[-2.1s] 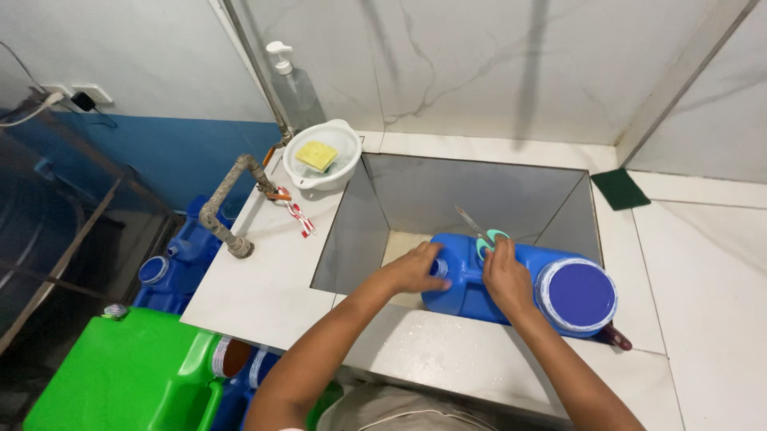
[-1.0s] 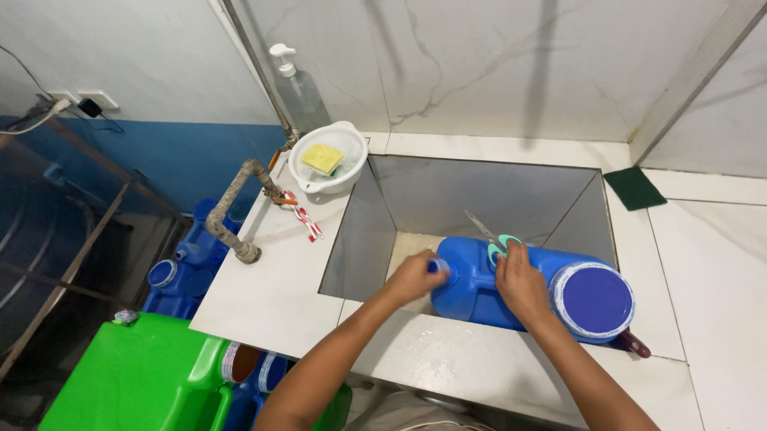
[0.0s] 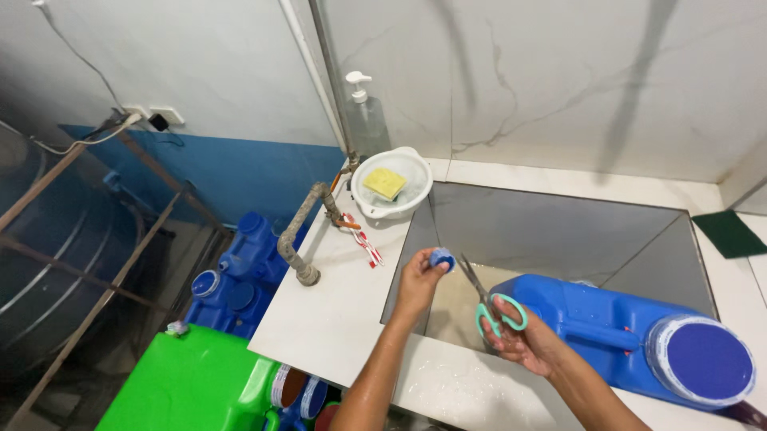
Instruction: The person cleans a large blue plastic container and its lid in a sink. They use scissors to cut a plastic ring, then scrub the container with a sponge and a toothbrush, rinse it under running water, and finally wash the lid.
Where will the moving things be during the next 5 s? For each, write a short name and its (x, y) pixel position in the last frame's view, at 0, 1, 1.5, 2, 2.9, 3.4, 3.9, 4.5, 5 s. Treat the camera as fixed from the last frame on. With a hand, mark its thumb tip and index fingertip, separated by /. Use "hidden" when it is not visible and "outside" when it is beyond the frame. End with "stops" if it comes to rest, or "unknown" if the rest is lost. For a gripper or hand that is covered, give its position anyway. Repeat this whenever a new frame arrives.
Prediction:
large blue plastic container: (605, 339) (605, 339) (605, 339) (605, 339) (605, 339) (605, 339) (605, 339) (576, 327) (474, 310)
small blue cap: (442, 260) (451, 260) (456, 270) (457, 273) (425, 269) (425, 272) (426, 271) (340, 290) (340, 290)
scissors with mint-green handles: (488, 299) (454, 267) (475, 261) (531, 221) (451, 289) (451, 294) (455, 304) (710, 304) (527, 285)
large round blue lid: (707, 360) (707, 360) (707, 360) (707, 360) (707, 360) (707, 360) (707, 360) (652, 340) (503, 315)
small plastic seal strip: (440, 254) (456, 259) (459, 268) (490, 246) hidden hidden (457, 285) (457, 285) hidden
large white plastic seal ring: (701, 363) (701, 363) (701, 363) (701, 363) (701, 363) (701, 363) (701, 363) (648, 341) (500, 316)
left hand: (451, 266)/(449, 254) (463, 268)/(461, 256) (464, 278)/(458, 265) (448, 254)/(459, 258) (406, 243)/(428, 259) (408, 244)/(431, 264) (408, 247)/(433, 265) (392, 269)/(376, 257) (481, 304)/(478, 287)
right hand: (498, 293)/(490, 325) (466, 275)/(472, 260) (476, 266)/(481, 258) (512, 230)/(518, 225) (445, 306)/(453, 321) (445, 307)/(459, 325) (459, 312)/(453, 314) (688, 307)/(688, 305) (511, 291)/(513, 282)

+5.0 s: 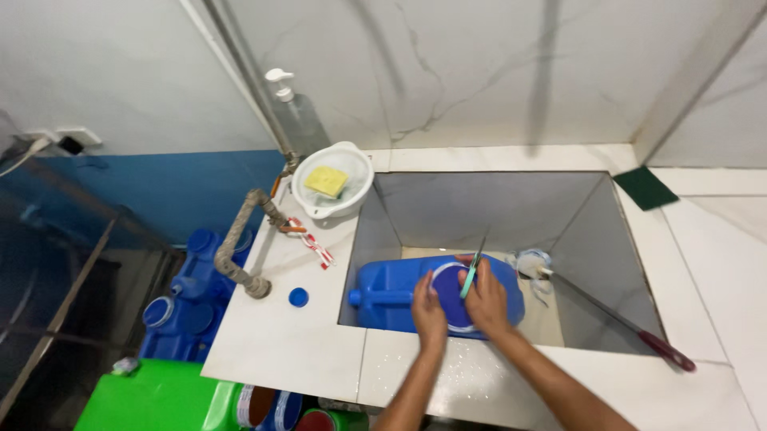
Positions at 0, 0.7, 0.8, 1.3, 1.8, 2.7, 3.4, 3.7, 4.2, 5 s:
scissors with mint-green handles: (475, 263) (520, 253) (508, 280) (455, 221) (467, 281) (401, 200) (458, 166) (426, 141) (442, 181) (404, 225)
large round blue lid: (457, 296) (460, 295) (463, 295) (430, 277) (462, 270) (374, 237) (329, 162) (338, 168) (374, 159) (341, 181)
large white plastic seal ring: (455, 297) (458, 298) (461, 297) (429, 272) (448, 262) (398, 229) (536, 289) stops
left hand: (437, 288)/(432, 272) (439, 289)/(426, 287) (446, 284)/(431, 269) (416, 278)/(396, 260) (439, 258)/(431, 236) (394, 232)/(391, 217) (345, 195)/(339, 181) (336, 189)/(335, 176) (391, 209)/(379, 188) (353, 213)/(359, 190)
right hand: (460, 271)/(462, 262) (506, 262)/(492, 252) (494, 283)/(487, 265) (446, 231)/(440, 233) (475, 277)/(472, 309) (405, 209)/(407, 195) (463, 179)/(468, 169) (428, 152)/(425, 145) (426, 192)/(431, 181) (408, 245)/(413, 242)

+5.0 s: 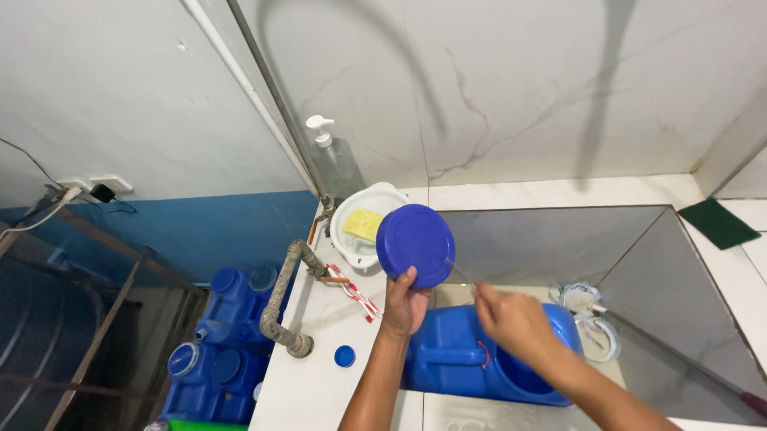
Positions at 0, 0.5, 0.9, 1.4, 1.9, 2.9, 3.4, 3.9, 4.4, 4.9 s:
scissors with mint-green handles: (467, 281) (425, 277) (400, 275) (376, 273) stops
large round blue lid: (416, 247) (404, 250) (387, 258) (306, 286) (406, 314) (473, 255) (485, 273) (462, 261) (425, 262) (344, 338)
yellow and green sponge: (363, 225) (363, 225) (363, 225) (363, 225) (357, 218) (453, 259) (487, 224) (480, 253) (439, 279) (385, 225)
left hand: (414, 270)/(415, 242) (400, 276)/(401, 247) (377, 284)/(381, 253) (300, 304)/(299, 282) (389, 303)/(403, 294) (441, 241)/(471, 241) (447, 243)/(477, 247) (436, 238)/(472, 240) (407, 244)/(428, 240) (379, 337)/(350, 305)
right hand: (473, 303)/(476, 299) (465, 307)/(465, 296) (445, 306)/(447, 301) (384, 285)/(393, 285) (366, 225)/(359, 205) (462, 261)/(467, 244) (479, 226)/(484, 223) (489, 240)/(489, 240) (447, 282)/(443, 279) (383, 237)/(377, 220)

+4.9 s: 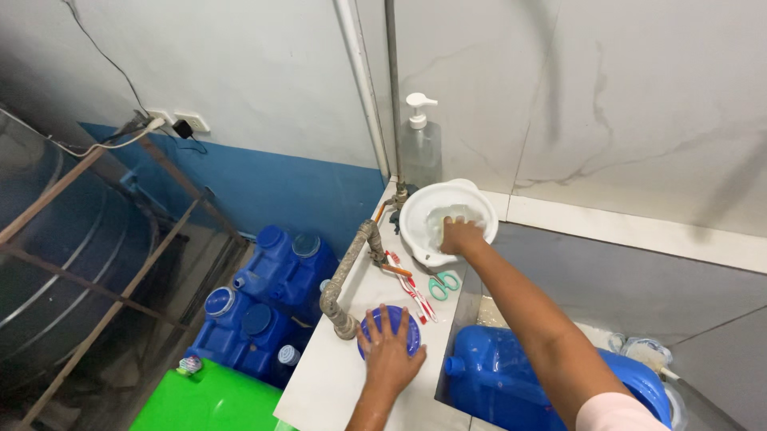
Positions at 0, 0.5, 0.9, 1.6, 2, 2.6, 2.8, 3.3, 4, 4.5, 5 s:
large blue plastic container: (551, 383) (582, 364) (644, 372) (600, 342) (568, 335) (536, 328) (538, 337) (537, 341) (617, 352) (599, 341) (603, 356)
yellow and green sponge: (453, 224) (675, 289) (717, 299) (723, 276) (611, 342) (561, 365) (584, 261) (602, 267) (746, 332) (726, 305) (715, 279)
left hand: (431, 346)/(406, 304) (558, 358)/(552, 337) (677, 369)/(637, 343) (599, 306)/(570, 308) (528, 295)/(510, 294) (478, 292)/(465, 297) (480, 296)/(467, 301) (477, 300)/(460, 305) (602, 312)/(582, 314) (603, 291)/(588, 271) (623, 309)/(598, 293)
right hand: (448, 236)/(445, 216) (646, 290)/(629, 273) (675, 310)/(669, 295) (636, 304)/(636, 285) (572, 385)/(565, 354) (550, 369)/(542, 346) (565, 293)/(567, 281) (575, 286)/(574, 285) (689, 311)/(663, 305) (673, 309)/(657, 300) (652, 279)/(653, 279)

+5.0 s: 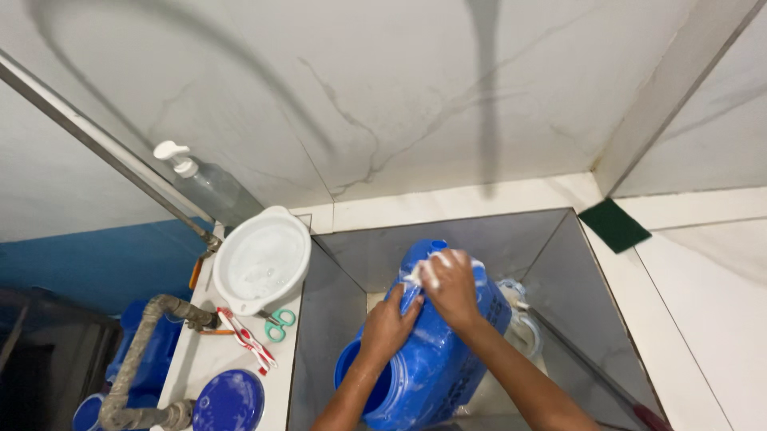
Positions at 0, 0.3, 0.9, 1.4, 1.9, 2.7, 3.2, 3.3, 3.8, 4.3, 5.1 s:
large blue plastic container: (429, 345) (425, 344) (409, 331) (412, 336) (420, 329) (449, 326) (421, 340) (425, 341) (429, 339) (418, 322) (423, 328)
yellow and green sponge: (429, 271) (449, 262) (398, 268) (401, 278) (414, 284) (483, 229) (488, 285) (490, 299) (449, 273) (405, 283) (482, 325)
left hand: (419, 302)/(404, 290) (413, 321)/(400, 302) (354, 282)/(348, 281) (354, 287)/(349, 284) (391, 276)/(376, 265) (438, 307)/(407, 303) (368, 340)/(363, 333) (363, 352)/(360, 344) (366, 367)/(360, 356) (366, 305)/(363, 321) (375, 292)/(368, 300)
right hand: (442, 261)/(446, 259) (460, 256)/(448, 261) (408, 288)/(412, 273) (411, 297)/(419, 282) (422, 309)/(425, 288) (502, 238)/(499, 219) (494, 292)/(494, 281) (476, 308)/(476, 296) (462, 289)/(455, 274) (423, 300)/(427, 285) (463, 314)/(469, 314)

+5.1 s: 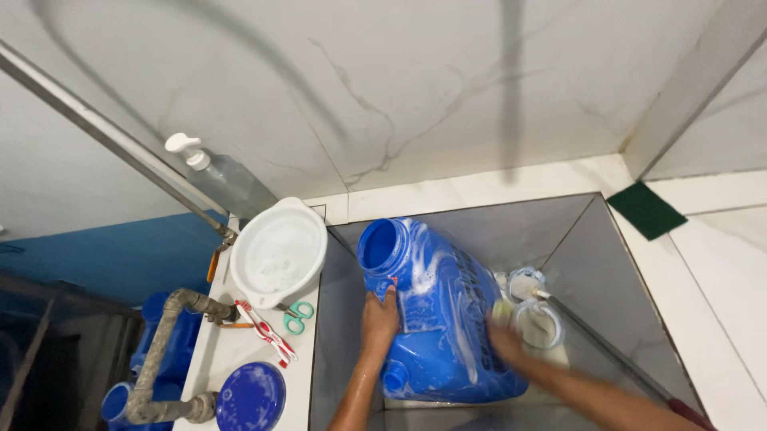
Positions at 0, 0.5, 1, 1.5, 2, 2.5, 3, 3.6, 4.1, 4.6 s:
large blue plastic container: (441, 317) (462, 328) (440, 332) (417, 349) (420, 330) (444, 321) (432, 327) (428, 333) (421, 344) (438, 325)
yellow and green sponge: (500, 312) (484, 244) (475, 235) (336, 225) (273, 250) stops
orange tap lever: (213, 266) (213, 266) (213, 266) (213, 266) (213, 266) (217, 250) (201, 256) stops
left hand: (391, 280)/(383, 288) (446, 310)/(432, 301) (427, 300)/(415, 286) (384, 315)/(372, 305) (374, 279)/(376, 275) (223, 245)/(223, 251) (401, 285)/(391, 269) (394, 291)/(382, 282) (388, 298)/(381, 294) (391, 267)/(376, 260)
right hand: (480, 301)/(486, 301) (497, 248)/(485, 237) (480, 255)/(485, 238) (352, 242)/(350, 226) (408, 259)/(411, 241) (489, 267)/(494, 257) (460, 248)/(462, 237) (407, 217)/(406, 224) (402, 217)/(399, 229) (404, 228)/(398, 237)

